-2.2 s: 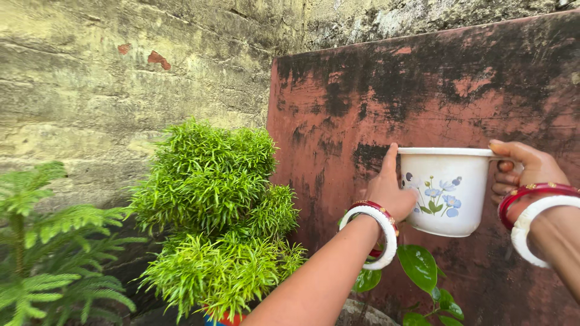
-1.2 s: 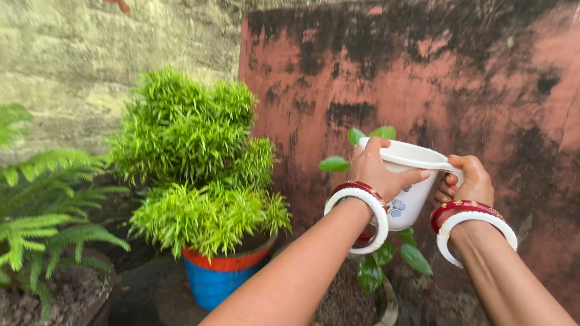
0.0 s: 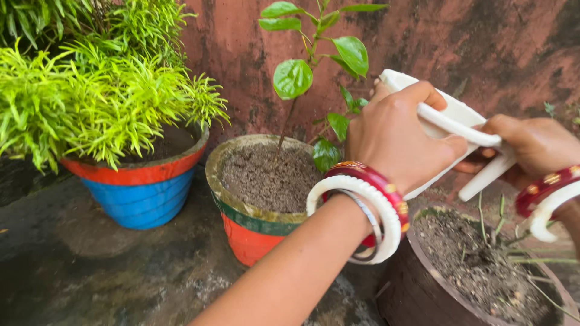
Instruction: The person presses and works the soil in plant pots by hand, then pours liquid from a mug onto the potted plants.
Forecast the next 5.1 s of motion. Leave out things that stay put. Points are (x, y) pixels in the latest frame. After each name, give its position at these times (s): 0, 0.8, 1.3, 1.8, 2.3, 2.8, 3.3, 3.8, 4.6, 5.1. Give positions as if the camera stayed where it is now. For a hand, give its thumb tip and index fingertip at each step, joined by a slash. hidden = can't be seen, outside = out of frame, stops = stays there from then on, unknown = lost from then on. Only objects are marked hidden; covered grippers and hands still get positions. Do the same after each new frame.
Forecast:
white plastic mug with flower print: (441, 131) (381, 289) (360, 319) (354, 318) (338, 310) stops
left hand: (464, 140)/(430, 108) (390, 258)/(357, 241) (373, 294)/(345, 270) (360, 287)/(331, 265) (417, 249)/(388, 225) (466, 259)/(434, 224) (429, 277)/(422, 231) (426, 276)/(422, 229) (428, 276)/(422, 230) (428, 247)/(407, 226)
right hand: (485, 124)/(471, 140) (393, 287)/(391, 296) (376, 320)/outside (364, 320)/outside (389, 318)/(386, 313) (464, 280)/(459, 268) (467, 286)/(460, 279) (442, 287)/(434, 278) (447, 297)/(444, 291) (442, 287)/(439, 279)

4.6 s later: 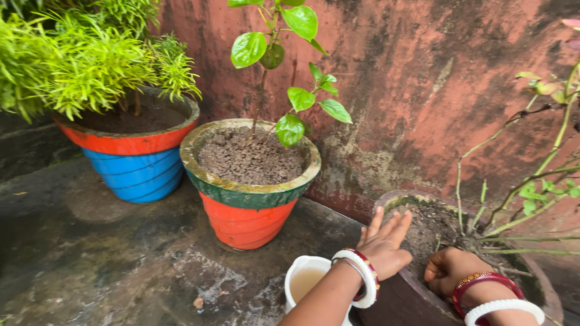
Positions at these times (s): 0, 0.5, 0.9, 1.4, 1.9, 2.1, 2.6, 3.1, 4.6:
left hand: (406, 257)/(407, 211) (404, 225)/(392, 208) (401, 217)/(393, 207) (384, 214)/(388, 212) (424, 228)/(410, 209) (433, 232)/(416, 213) (513, 292)/(462, 213) outside/(474, 237) (475, 312)/(427, 219)
right hand: (435, 286)/(434, 281) (429, 275)/(428, 267) (436, 228)/(427, 236) (438, 249)/(432, 247) (414, 303)/(405, 297) (411, 309)/(404, 303) outside (509, 320)/(504, 317) (488, 286)/(472, 267)

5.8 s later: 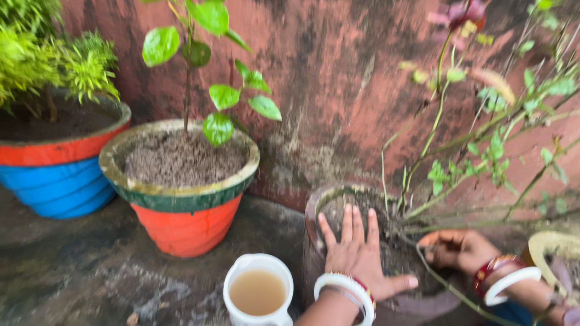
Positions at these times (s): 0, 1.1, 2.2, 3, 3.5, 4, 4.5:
left hand: (416, 285)/(364, 207) (396, 284)/(363, 208) (391, 271)/(357, 206) (399, 239)/(354, 198) (381, 223)/(342, 194) (367, 209)/(333, 189) (363, 212)/(333, 194)
right hand: (433, 258)/(425, 245) (425, 254)/(412, 244) (479, 274)/(467, 265) (487, 292)/(487, 295) (450, 274)/(445, 270) unknown

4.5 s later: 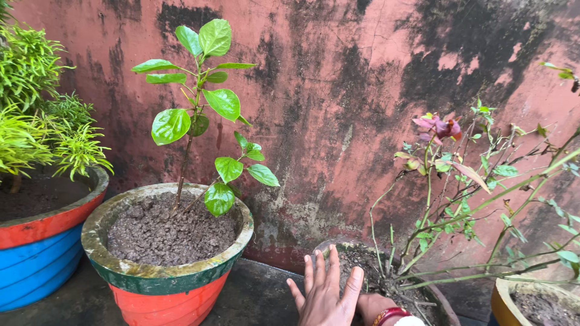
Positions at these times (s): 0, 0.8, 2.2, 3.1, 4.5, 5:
white plastic mug with flower print: outside outside outside (264, 316) (269, 278) (278, 280)
left hand: (359, 266)/(326, 247) (284, 261)/(270, 251) (285, 307)/(265, 287) (263, 248)/(244, 236) (237, 243)/(243, 214) (251, 231)/(250, 214)
right hand: (358, 315)/(355, 304) (280, 324)/(285, 319) outside/(299, 313) (296, 281)/(299, 267) (301, 247)/(303, 246) (313, 260)/(313, 248)

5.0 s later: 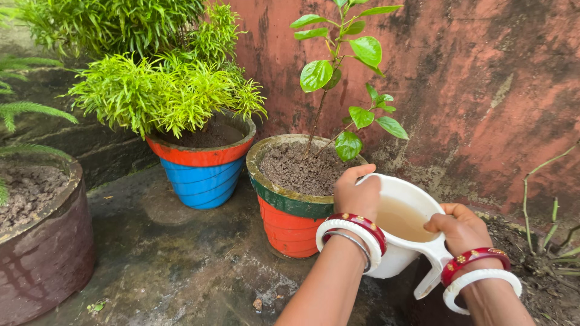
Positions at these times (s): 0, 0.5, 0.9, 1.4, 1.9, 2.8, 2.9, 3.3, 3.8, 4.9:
white plastic mug with flower print: (401, 226) (404, 223) (400, 217) (422, 201) (462, 146) outside outside hidden hidden hidden
left hand: (373, 182)/(371, 168) (400, 178)/(374, 159) (391, 176)/(371, 155) (400, 137)/(380, 126) (485, 24)/(429, 42) unknown
right hand: (429, 223)/(430, 213) (433, 215)/(429, 207) (429, 211)/(426, 201) (463, 218)/(456, 201) (494, 162)/(492, 142) outside outside outside unknown

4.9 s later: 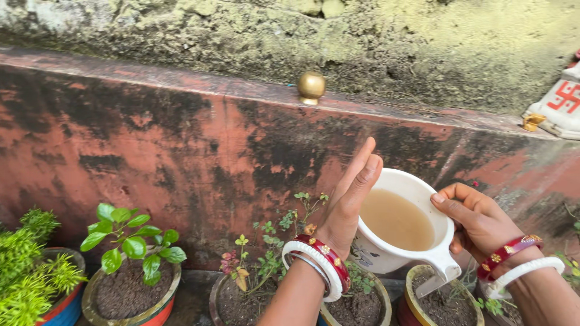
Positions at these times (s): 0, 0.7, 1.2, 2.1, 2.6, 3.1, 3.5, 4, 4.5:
white plastic mug with flower print: (399, 224) (524, 276) (565, 273) (494, 244) (481, 246) (473, 261) (435, 302) (367, 317) (356, 313)
left hand: (370, 158)/(368, 140) (500, 214)/(465, 194) (536, 218)/(494, 201) (469, 204)/(448, 193) (451, 209)/(434, 198) (450, 235)/(424, 220) (416, 291)/(400, 272) (348, 307)/(343, 292) (344, 310)/(333, 291)
right hand: (436, 198)/(435, 205) (516, 245)/(509, 252) (528, 247)/(525, 254) (488, 239)/(488, 245) (470, 236)/(473, 247) (456, 249)/(458, 253) (430, 290)/(429, 290) (374, 316)/(370, 294) (364, 294)/(357, 273)

